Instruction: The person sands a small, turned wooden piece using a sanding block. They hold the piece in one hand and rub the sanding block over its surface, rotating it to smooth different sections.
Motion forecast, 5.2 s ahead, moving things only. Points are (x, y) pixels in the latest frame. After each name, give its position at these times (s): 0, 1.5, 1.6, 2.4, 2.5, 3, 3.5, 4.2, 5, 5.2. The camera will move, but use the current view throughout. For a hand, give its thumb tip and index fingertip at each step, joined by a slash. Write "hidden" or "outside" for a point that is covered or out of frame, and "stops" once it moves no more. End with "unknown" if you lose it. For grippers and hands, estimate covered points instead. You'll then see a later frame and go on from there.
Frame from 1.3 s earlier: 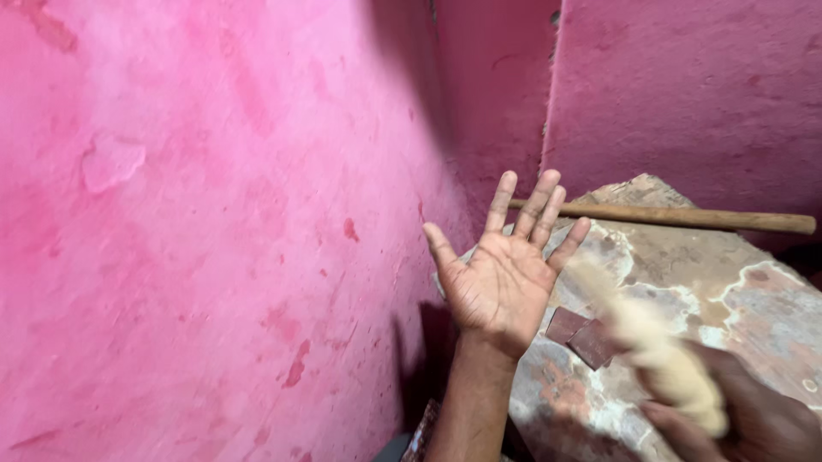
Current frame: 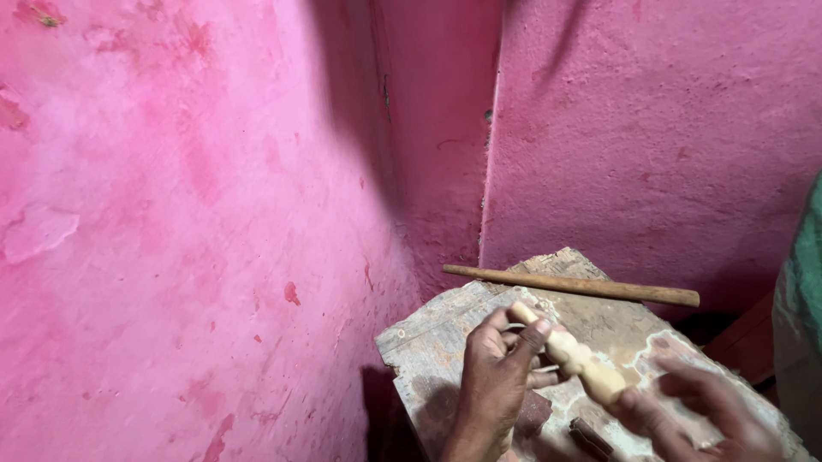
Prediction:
turned pale wooden spindle: (584, 364) (681, 374) (680, 379) (590, 327) (580, 350) (576, 379) (558, 380) (581, 369) (572, 382) (563, 386)
small reddish-brown sandpaper piece: hidden (528, 393) (531, 395) (496, 344) (500, 350) (552, 369) (556, 352) (560, 387) (551, 385) (542, 382)
left hand: (545, 318)/(546, 319) (525, 404)/(521, 371) (526, 405)/(523, 379) (476, 324)/(502, 286) (481, 324)/(505, 288) (555, 328)/(587, 325) (522, 326)/(565, 305) (530, 352)/(569, 330) (518, 352)/(559, 335) (507, 346)/(548, 331)
right hand: (639, 407)/(666, 382) (675, 402)/(680, 351) (674, 409)/(676, 357) (598, 364)/(607, 339) (586, 378)/(594, 355) (594, 413)/(591, 373) (578, 420)/(577, 396) (585, 429)/(584, 382) (580, 424)/(583, 404) (574, 427)/(577, 403)

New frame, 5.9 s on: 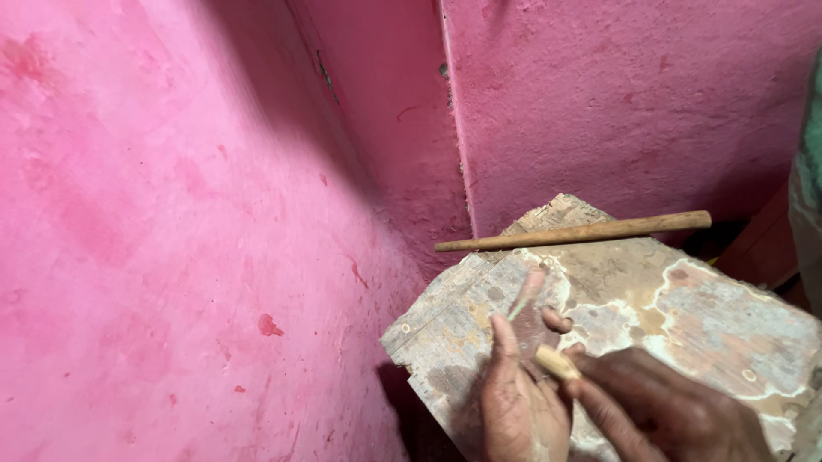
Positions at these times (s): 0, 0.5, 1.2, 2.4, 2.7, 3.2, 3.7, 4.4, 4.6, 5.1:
turned pale wooden spindle: (559, 364) (558, 367) (575, 355) (569, 355) (567, 352) (560, 348) (557, 353) (563, 351) (568, 342) (567, 345)
left hand: (483, 322)/(533, 277) (491, 329)/(511, 290) (500, 319)/(563, 289) (494, 318)/(554, 286) (491, 323)/(549, 292) (486, 324)/(541, 289) (485, 321)/(538, 290) (492, 322)/(538, 290) (488, 321)/(539, 288) (490, 318)/(545, 288)

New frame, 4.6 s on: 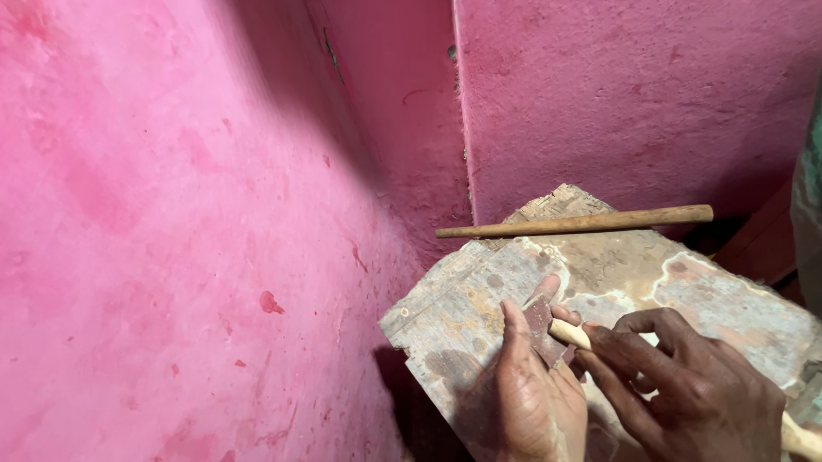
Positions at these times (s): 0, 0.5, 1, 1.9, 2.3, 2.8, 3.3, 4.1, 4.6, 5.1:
right hand: (578, 370)/(596, 351) (581, 375)/(587, 356) (580, 375)/(590, 362) (581, 367)/(586, 342) (570, 369)/(579, 356) (576, 364)/(580, 350) (577, 369)/(582, 346) (572, 361)/(582, 343) (576, 378)/(581, 351) (576, 378)/(580, 353)

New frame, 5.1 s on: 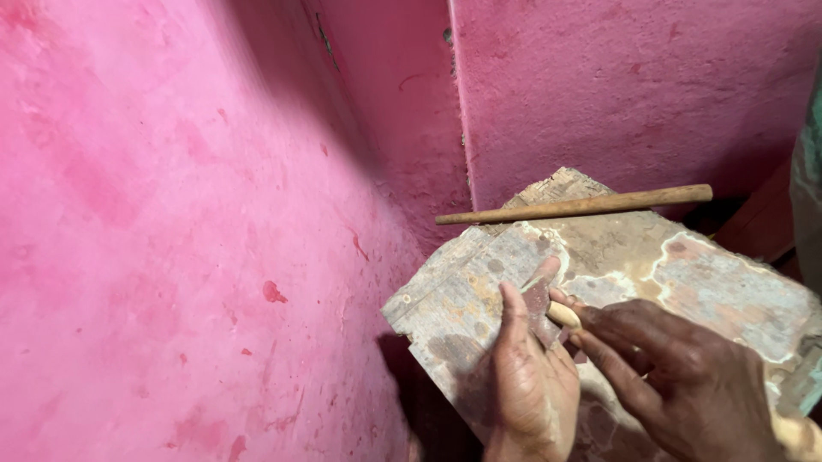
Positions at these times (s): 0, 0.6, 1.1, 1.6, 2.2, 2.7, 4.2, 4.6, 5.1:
turned pale wooden spindle: (564, 314) (553, 337) (556, 333) (562, 324) (554, 345) (575, 334) (578, 322) (560, 345) (561, 343)
small reddish-brown sandpaper piece: (541, 311) (528, 312) (532, 311) (537, 312) (531, 311) (551, 318) (556, 320) (540, 317) (539, 316)
left hand: (493, 290)/(549, 260) (484, 285)/(543, 254) (491, 288)/(550, 258) (492, 288)/(556, 261) (488, 292)/(558, 267) (512, 296)/(577, 278) (507, 293)/(573, 273) (496, 296)/(565, 272) (501, 296)/(568, 274)
right hand: (576, 357)/(579, 332) (584, 357)/(578, 338) (580, 348)/(571, 341) (591, 354)/(580, 336) (581, 369)/(577, 345) (592, 350)/(596, 359) (592, 336)/(581, 329) (575, 344)/(568, 343) (579, 349)/(575, 342)

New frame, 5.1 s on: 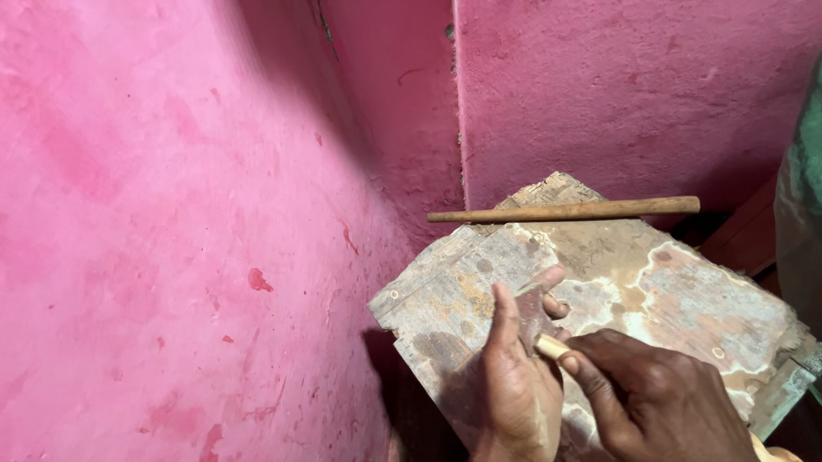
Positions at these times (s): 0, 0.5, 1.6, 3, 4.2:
right hand: (571, 354)/(567, 346) (576, 353)/(574, 345) (582, 360)/(580, 362) (557, 349)/(569, 344) (560, 343)/(578, 356)

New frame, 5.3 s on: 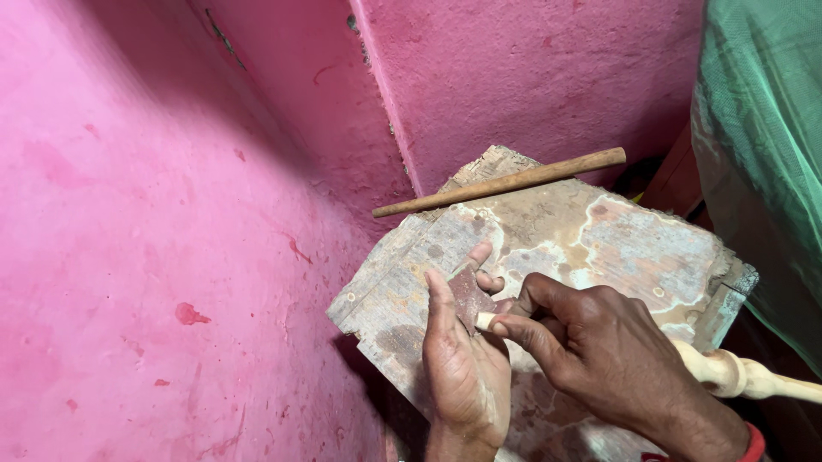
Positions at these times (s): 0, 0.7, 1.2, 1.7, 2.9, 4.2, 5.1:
turned pale wooden spindle: (488, 322) (501, 300) (505, 298) (497, 312) (506, 295) (496, 314) (518, 310)
small reddish-brown sandpaper piece: (470, 299) (483, 295) (485, 297) (480, 298) (487, 298) (476, 298) (475, 282)
left hand: (428, 277)/(486, 245) (441, 278)/(497, 247) (442, 278)/(504, 249) (435, 276)/(497, 241) (438, 278)/(507, 248) (431, 275)/(502, 247) (481, 286)/(489, 256)
right hand: (500, 325)/(537, 336) (514, 310)/(539, 323) (513, 306)/(542, 316) (519, 320)/(537, 324) (515, 296)/(518, 304) (509, 315)/(535, 335) (531, 329)/(547, 324)

